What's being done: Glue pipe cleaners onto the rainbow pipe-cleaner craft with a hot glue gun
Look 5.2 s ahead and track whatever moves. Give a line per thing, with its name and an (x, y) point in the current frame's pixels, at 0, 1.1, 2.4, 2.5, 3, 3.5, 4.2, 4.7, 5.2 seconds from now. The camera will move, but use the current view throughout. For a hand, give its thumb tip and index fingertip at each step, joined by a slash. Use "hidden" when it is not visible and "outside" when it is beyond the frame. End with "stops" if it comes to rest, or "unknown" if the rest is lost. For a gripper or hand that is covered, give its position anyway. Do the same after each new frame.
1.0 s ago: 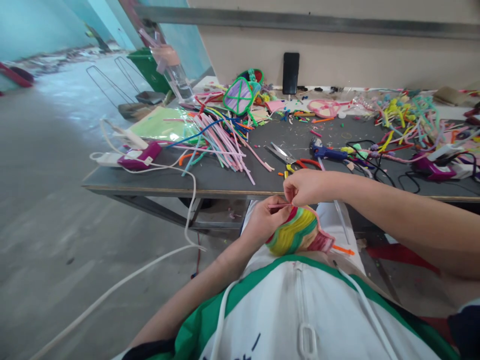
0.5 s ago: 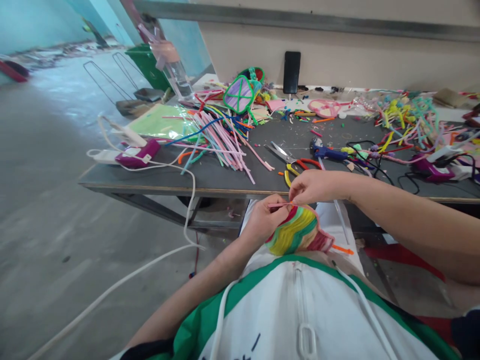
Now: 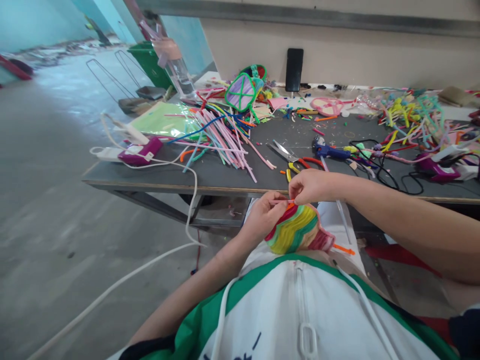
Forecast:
right hand: (302, 202)/(294, 204) (301, 202)/(295, 204) (293, 188)/(288, 190) (291, 196)/(284, 197) (288, 204)/(284, 205) stops

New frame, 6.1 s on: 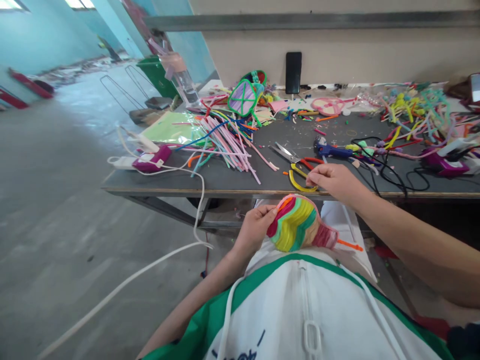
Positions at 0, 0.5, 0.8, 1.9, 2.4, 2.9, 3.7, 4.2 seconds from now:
rainbow pipe-cleaner balloon craft: (296, 223) (278, 206) (276, 206) (273, 211) (274, 213) (276, 213) (280, 212) (290, 211)
blue hot glue gun: (331, 152) (331, 152) (331, 152) (331, 152) (331, 152) (329, 151) (399, 114) (359, 219)
left hand: (279, 209)/(282, 210) (257, 190)/(260, 190) (258, 189)/(261, 190) (256, 192)/(260, 193) (258, 194)/(261, 193) (259, 195)/(263, 193) (261, 192)/(265, 191) (272, 193)/(275, 191)
right hand: (309, 177)/(307, 184) (354, 194)/(353, 196) (367, 200)/(366, 212) (367, 199)/(365, 212) (354, 185)/(350, 189) (339, 159)/(334, 146) (383, 119)/(375, 116) (339, 226)/(335, 219)

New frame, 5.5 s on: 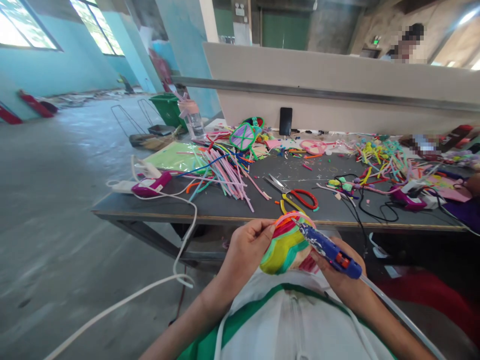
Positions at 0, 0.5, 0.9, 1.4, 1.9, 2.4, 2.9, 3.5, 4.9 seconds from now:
blue hot glue gun: (330, 251) (330, 250) (328, 250) (325, 251) (321, 253) (318, 255) (315, 255) (320, 253) (324, 251)
right hand: (314, 253)/(320, 257) (314, 252)/(318, 255) (313, 254)/(319, 260) (311, 254)/(320, 263) (309, 256)/(318, 265) (307, 258)/(315, 265) (304, 259)/(312, 266) (308, 257)/(315, 263) (311, 254)/(314, 254)

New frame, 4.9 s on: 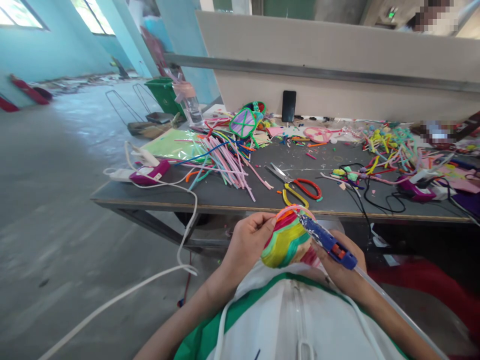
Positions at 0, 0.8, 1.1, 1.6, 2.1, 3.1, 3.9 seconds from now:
rainbow pipe-cleaner balloon craft: (289, 239) (288, 239) (289, 240) (291, 240) (291, 241) (298, 235) (299, 241)
blue hot glue gun: (329, 242) (325, 248) (320, 248) (318, 248) (322, 247) (363, 239) (349, 235)
left hand: (279, 220)/(283, 219) (278, 220)/(282, 218) (280, 220)/(284, 220) (282, 221)/(286, 223) (282, 222)/(287, 223) (282, 239)/(290, 232) (286, 247)/(297, 240)
right hand: (315, 245)/(317, 245) (312, 251)/(316, 251) (308, 252)/(312, 253) (307, 252)/(312, 253) (310, 250)/(315, 253) (345, 253)/(358, 252) (339, 252)/(352, 250)

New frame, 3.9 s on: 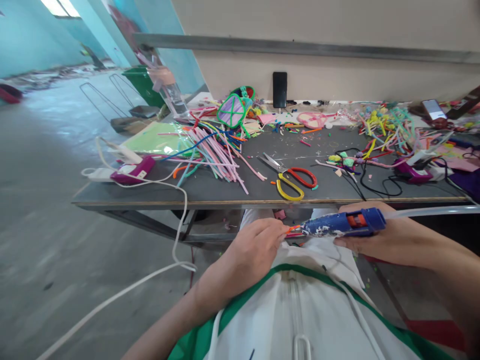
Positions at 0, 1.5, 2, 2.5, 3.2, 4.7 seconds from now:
blue hot glue gun: (345, 224) (356, 225) (359, 224) (363, 223) hidden (337, 220)
right hand: (334, 242)/(348, 239) (347, 244)/(350, 235) unknown

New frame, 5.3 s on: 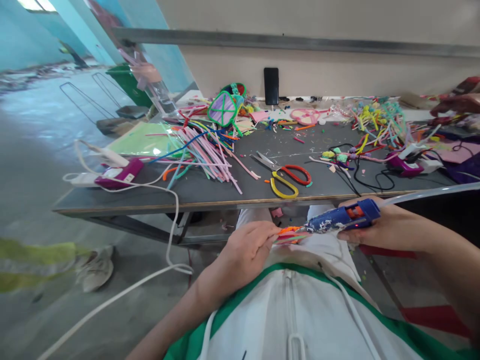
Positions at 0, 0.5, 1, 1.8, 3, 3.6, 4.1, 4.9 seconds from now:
rainbow pipe-cleaner balloon craft: (289, 236) (287, 235) (271, 220) (274, 220) (286, 231) stops
blue hot glue gun: (343, 217) (350, 214) (341, 194) (309, 165) (292, 175) stops
left hand: (271, 238)/(281, 233) (269, 234)/(278, 232) (252, 206)/(255, 205) (256, 202)/(257, 200) (273, 212)/(276, 211) (272, 213)/(275, 213) stops
right hand: (338, 235)/(338, 226) (344, 232)/(345, 224) (331, 207)/(331, 202) (299, 184)/(301, 179) (291, 203)/(287, 192) (294, 202)/(289, 194) (292, 203)/(287, 195) (288, 197)/(288, 191)

